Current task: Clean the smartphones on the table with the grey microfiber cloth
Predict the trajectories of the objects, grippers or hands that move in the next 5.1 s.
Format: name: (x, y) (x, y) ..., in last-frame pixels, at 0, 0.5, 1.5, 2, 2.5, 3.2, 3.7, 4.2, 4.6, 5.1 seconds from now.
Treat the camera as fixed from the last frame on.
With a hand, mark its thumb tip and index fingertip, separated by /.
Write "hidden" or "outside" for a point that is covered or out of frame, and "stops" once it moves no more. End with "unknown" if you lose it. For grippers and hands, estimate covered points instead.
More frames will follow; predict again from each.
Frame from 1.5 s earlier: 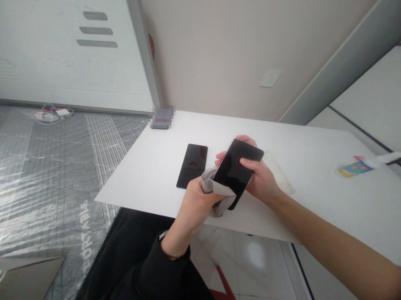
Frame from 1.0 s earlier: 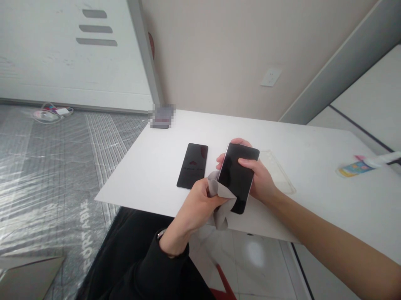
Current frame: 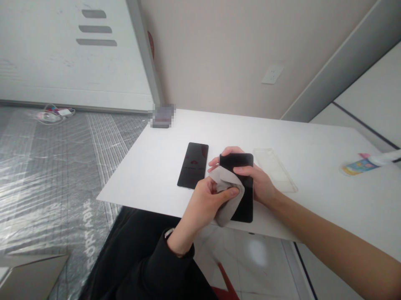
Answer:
black smartphone: (237, 187) (239, 184) (240, 189) (242, 184) (242, 185) (246, 178) (229, 169) (222, 163) (213, 161) (205, 163)
grey microfiber cloth: (228, 193) (226, 194) (232, 193) (235, 195) (229, 196) (231, 199) (204, 176) (198, 171) (189, 167) (191, 166)
left hand: (243, 188)/(233, 185) (235, 194)/(231, 186) (241, 186)/(235, 194) (245, 189)/(233, 192) (243, 189)/(238, 189) (249, 191)/(239, 200) (217, 169)/(212, 179) (208, 164)/(202, 177) (199, 158)/(196, 166) (200, 161)/(198, 164)
right hand: (232, 170)/(225, 157) (233, 166)/(226, 154) (237, 154)/(225, 162) (241, 149)/(229, 152) (240, 151)/(228, 154) (251, 145)/(239, 146) (240, 152)/(243, 140) (238, 150)/(248, 140) (225, 163)/(228, 144) (211, 178)/(207, 170)

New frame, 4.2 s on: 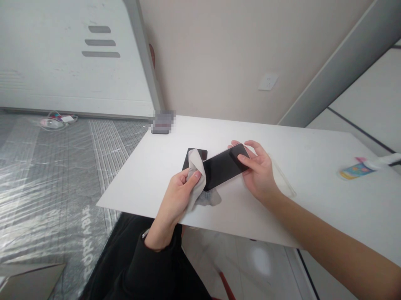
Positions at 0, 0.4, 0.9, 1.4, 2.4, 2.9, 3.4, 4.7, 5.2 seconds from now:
black smartphone: (221, 168) (211, 166) (204, 169) (202, 166) (203, 169) (201, 172) (201, 172) (203, 177) (201, 180)
grey microfiber cloth: (197, 177) (188, 173) (190, 172) (195, 175) (193, 175) (195, 176) (196, 176) (193, 178) (191, 180)
left hand: (207, 170)/(201, 182) (197, 164)/(195, 172) (199, 167)/(197, 169) (201, 172)/(194, 182) (203, 173)/(198, 178) (200, 170)/(197, 173) (209, 177)/(205, 180) (209, 179)/(205, 178) (205, 172)/(201, 180)
right hand: (236, 155)/(245, 146) (224, 169)/(226, 150) (210, 183)/(206, 176) (207, 189)/(205, 189) (207, 191)/(212, 195) (204, 194)/(208, 197) (205, 192)/(208, 195) (204, 201)/(204, 201) (202, 207)/(212, 211)

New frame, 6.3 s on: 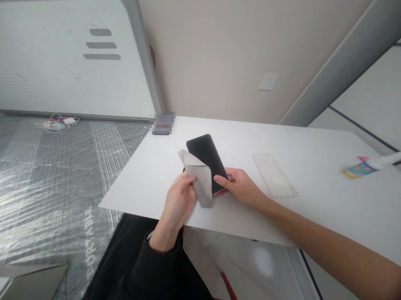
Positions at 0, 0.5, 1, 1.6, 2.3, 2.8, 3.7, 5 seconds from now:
black smartphone: (208, 163) (203, 174) (205, 179) (214, 180) (222, 169) (208, 174) (212, 173) (212, 174)
grey microfiber cloth: (199, 177) (197, 179) (192, 174) (208, 186) (201, 184) (183, 169) (185, 175) (186, 177)
left hand: (200, 175)/(202, 171) (206, 173)/(201, 176) (201, 169)/(199, 173) (218, 183)/(213, 187) (210, 179)/(203, 187) (193, 167)/(193, 168) (191, 166)/(192, 175) (190, 166)/(190, 182)
right hand: (210, 177)/(209, 182) (205, 197)/(206, 197) (205, 196)/(209, 202) (235, 156)/(224, 177) (239, 148)/(235, 163) (217, 176)/(211, 169) (222, 169)/(216, 173) (223, 169)/(214, 173)

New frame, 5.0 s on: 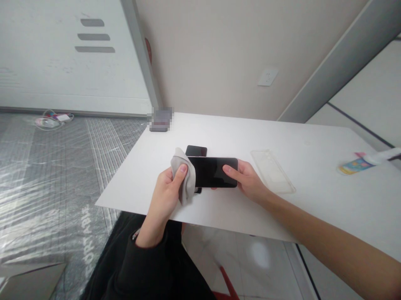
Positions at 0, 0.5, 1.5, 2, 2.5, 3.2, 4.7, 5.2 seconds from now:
black smartphone: (211, 172) (210, 172) (211, 173) (204, 169) (199, 177) (200, 181) (239, 156) (246, 174)
grey microfiber cloth: (184, 174) (184, 173) (183, 173) (182, 174) (180, 171) (186, 172) (211, 162) (225, 194)
left hand: (188, 164)/(188, 179) (188, 164)/(189, 178) (190, 163)/(190, 175) (188, 159)/(191, 166) (189, 162)/(192, 174) (199, 166)/(193, 171) (223, 169)/(213, 184) (234, 195)/(231, 203)
right hand: (221, 166)/(213, 170) (221, 165)/(213, 170) (219, 169)/(217, 173) (213, 169)/(214, 179) (200, 190)/(201, 198) (198, 197)/(203, 203) (247, 158)/(240, 153) (261, 168)/(244, 171)

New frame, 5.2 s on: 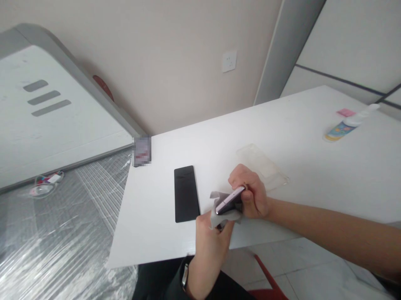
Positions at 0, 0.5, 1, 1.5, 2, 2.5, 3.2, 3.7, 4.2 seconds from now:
black smartphone: (230, 202) (227, 184) (255, 135) (265, 164) (255, 163) (254, 171) (221, 195) (227, 201) (216, 188)
grey microfiber cloth: (223, 215) (218, 193) (219, 203) hidden hidden hidden (221, 253) (220, 258) (215, 238)
clear phone case: (262, 166) (262, 166) (262, 166) (262, 166) (259, 170) (255, 175) (222, 200) (228, 206) (216, 190)
left hand: (232, 213)/(232, 223) (234, 197)/(226, 218) (221, 224)/(227, 213) (256, 205)/(253, 192) (272, 200)/(251, 182) (256, 202)/(256, 204) (225, 228)/(215, 234) (225, 235)/(224, 243) (215, 224)/(217, 222)
right hand: (241, 194)/(230, 195) (237, 173)/(229, 177) (278, 108)/(261, 116) (248, 147)/(247, 145) (237, 149)/(237, 144) (239, 143)/(239, 146) (233, 237)/(218, 198) (230, 184)/(223, 184) (210, 163)/(213, 173)

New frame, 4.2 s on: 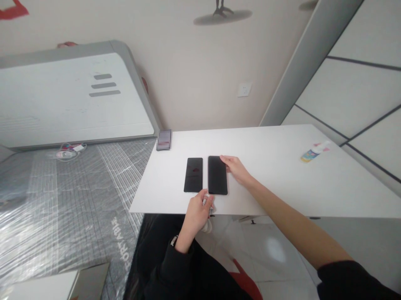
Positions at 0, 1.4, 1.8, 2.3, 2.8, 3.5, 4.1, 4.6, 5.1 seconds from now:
grey microfiber cloth: (211, 206) (208, 203) (225, 208) (242, 210) (250, 215) (242, 206) (249, 166) (242, 173) (243, 173)
left hand: (213, 196)/(214, 197) (210, 213)/(207, 190) (225, 204)/(224, 194) (255, 225)/(242, 203) (249, 215)/(241, 201) (230, 198)/(226, 198) (237, 180)/(239, 182) (243, 184)/(234, 163) (187, 162)/(181, 154)
right hand: (218, 156)/(217, 165) (215, 213)/(211, 201) (230, 206)/(230, 208) (244, 206)/(252, 211) (248, 209)/(254, 202) (265, 195)/(256, 181) (277, 174)/(273, 176) (248, 173)/(246, 161) unknown

